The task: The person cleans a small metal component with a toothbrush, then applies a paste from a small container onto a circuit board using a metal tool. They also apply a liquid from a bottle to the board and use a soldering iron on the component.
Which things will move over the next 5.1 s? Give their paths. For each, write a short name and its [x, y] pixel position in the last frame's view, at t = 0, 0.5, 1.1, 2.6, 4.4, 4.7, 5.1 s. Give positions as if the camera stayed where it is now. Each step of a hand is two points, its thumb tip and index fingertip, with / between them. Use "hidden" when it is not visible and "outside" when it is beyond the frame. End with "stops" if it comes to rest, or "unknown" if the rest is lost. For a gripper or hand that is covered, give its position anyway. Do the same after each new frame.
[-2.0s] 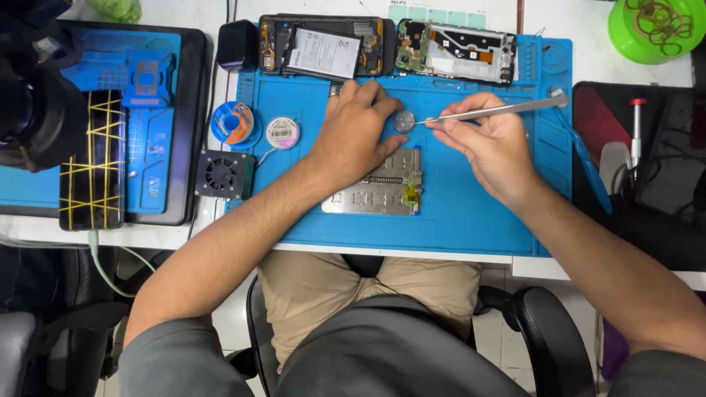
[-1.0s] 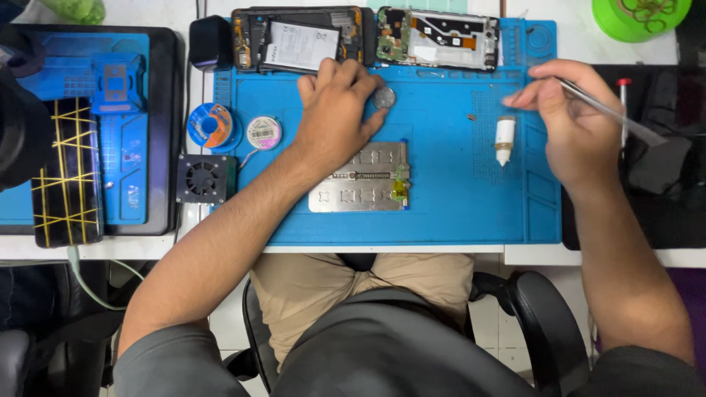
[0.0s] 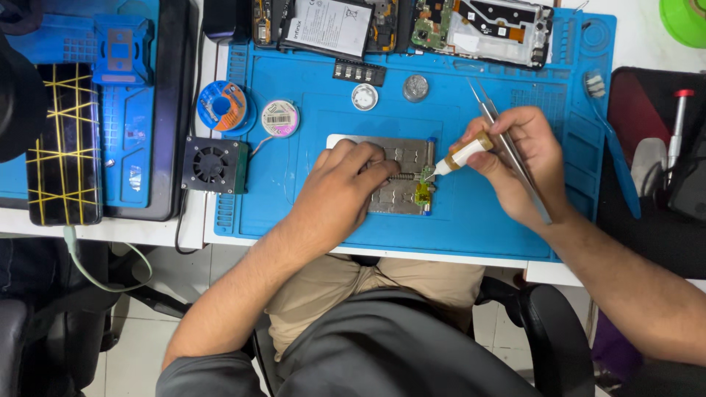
metal tweezers: [511, 152] [509, 149] [511, 149] [534, 156] [558, 153] stops
small white dropper bottle: [463, 154] [464, 152] [465, 152] [337, 97] [338, 107] [338, 107] hidden
metal PCB holder with small circuit board: [382, 174] [382, 174] [382, 174] [382, 174] [388, 188] [400, 184] [401, 144]
green-handled soldering iron: hidden hidden hidden hidden outside [624, 137] [638, 228]
left hand: [361, 193]/[397, 168] [362, 190]/[395, 164] [363, 189]/[396, 165] [337, 102]/[331, 81] [368, 200]/[335, 150] [405, 203]/[392, 154] [404, 175]/[439, 92]
right hand: [472, 157]/[494, 132] [470, 157]/[492, 131] [472, 156]/[493, 131] [567, 141]/[535, 122] outside [589, 144]/[607, 129] [635, 247]/[673, 196]

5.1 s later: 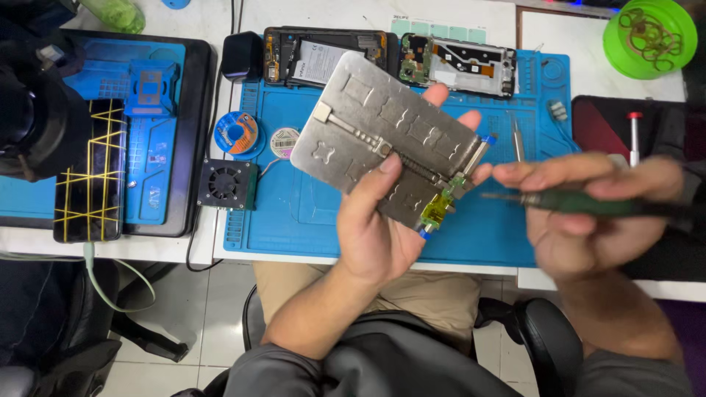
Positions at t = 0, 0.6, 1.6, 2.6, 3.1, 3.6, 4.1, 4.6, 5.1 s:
green-handled soldering iron: [579, 203] [538, 228] [534, 225] [541, 234] [546, 256] [538, 248] [538, 248] [543, 256] [537, 250]
left hand: [389, 167]/[415, 103] [388, 164]/[423, 116] [393, 167]/[420, 118] [394, 169]/[418, 120] stops
right hand: [576, 216]/[602, 176] [516, 239]/[549, 204] [509, 226]/[547, 202] [511, 234]/[533, 216] [524, 274]/[502, 237] [503, 257]/[503, 232] [504, 256]/[506, 231] [517, 275]/[501, 239] [504, 260]/[498, 231]

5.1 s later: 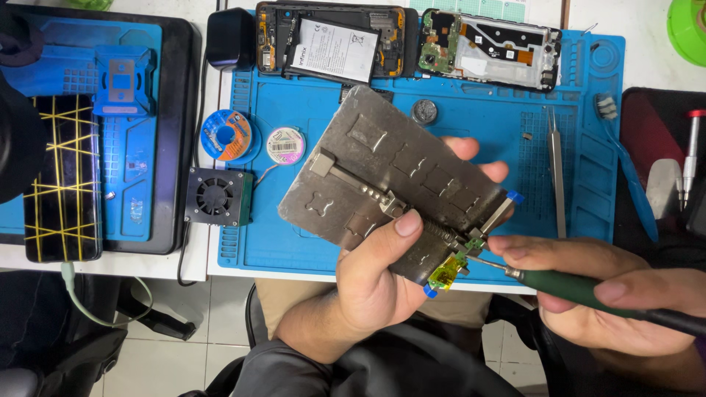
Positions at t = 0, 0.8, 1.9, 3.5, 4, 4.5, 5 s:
green-handled soldering iron: [576, 289] [574, 291] [578, 290] [577, 291] [581, 292] [580, 294] [581, 302]
right hand: [534, 295]/[529, 262] [533, 302]/[553, 271] [584, 290]/[539, 266] [588, 290]/[545, 271] [602, 289]/[546, 270] [564, 300]/[534, 268] [543, 313]/[528, 267]

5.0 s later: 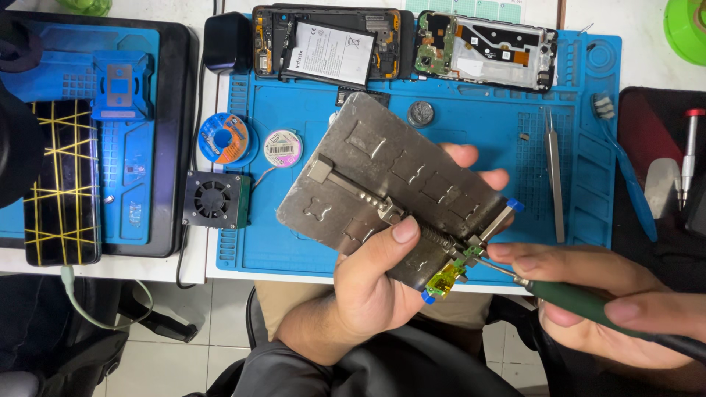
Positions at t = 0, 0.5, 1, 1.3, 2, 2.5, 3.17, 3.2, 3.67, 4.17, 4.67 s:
green-handled soldering iron: [580, 302] [576, 306] [571, 313] [569, 313] [569, 317] stops
left hand: [408, 219]/[441, 155] [409, 220]/[441, 156] [409, 216]/[453, 155] [408, 216]/[453, 156] [410, 218]/[454, 157] [409, 218]/[453, 160] stops
right hand: [542, 313]/[527, 267] [540, 315]/[522, 269] [533, 322]/[521, 276] [531, 323]/[520, 275] [529, 326]/[520, 279] [528, 325]/[519, 279] [529, 322]/[521, 278] [529, 321]/[522, 278] [529, 322]/[522, 283] [528, 321]/[524, 285] [528, 323]/[525, 291]

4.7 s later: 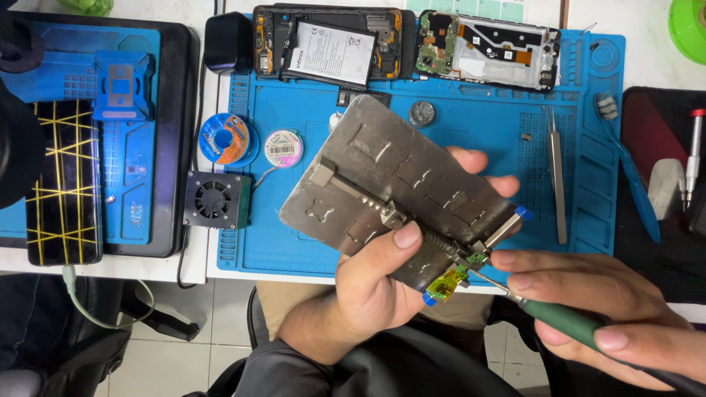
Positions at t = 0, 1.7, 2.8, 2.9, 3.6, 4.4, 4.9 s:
metal tweezers: [557, 174] [557, 174] [557, 174] [557, 174] [630, 137] [602, 144] [602, 107]
metal PCB holder with small circuit board: [397, 197] [388, 207] [379, 206] [377, 207] [395, 225] stops
left hand: [411, 224]/[455, 162] [377, 222]/[385, 137] [356, 226]/[318, 189] [357, 226]/[314, 194] [435, 177]/[432, 132] [483, 160]/[480, 132] [427, 140]/[417, 108]

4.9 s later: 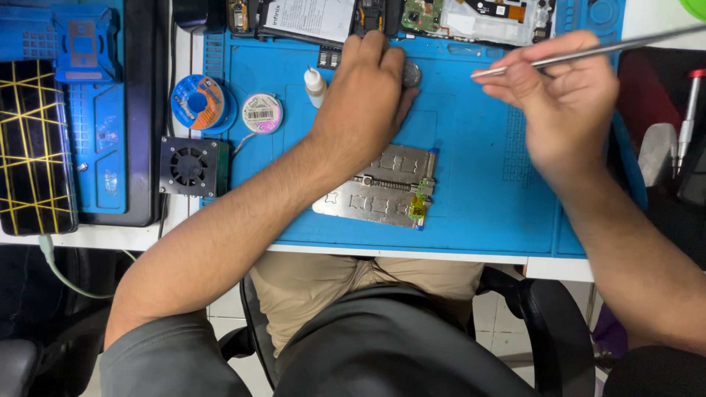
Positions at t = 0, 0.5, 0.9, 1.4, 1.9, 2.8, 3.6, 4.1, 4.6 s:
metal tweezers: [596, 52] [578, 100] [578, 113] [575, 104] [536, 121] [524, 162] stops
small round jar of grey paste: [408, 75] [447, 102] [446, 105] [446, 106] [415, 77] [412, 84] stops
left hand: [413, 97]/[403, 61] [445, 126]/[448, 81] [446, 129]/[448, 86] [447, 129]/[450, 87] [417, 97]/[413, 61] [412, 104]/[411, 55] [363, 94]/[389, 40] [358, 98]/[382, 48] [351, 104]/[376, 51]
right hand: [518, 63]/[530, 56] [490, 108]/[510, 97] [479, 119]/[500, 109] [489, 109]/[508, 101] [482, 163]/[493, 146] [463, 190]/[473, 182] [463, 192]/[473, 184] stops

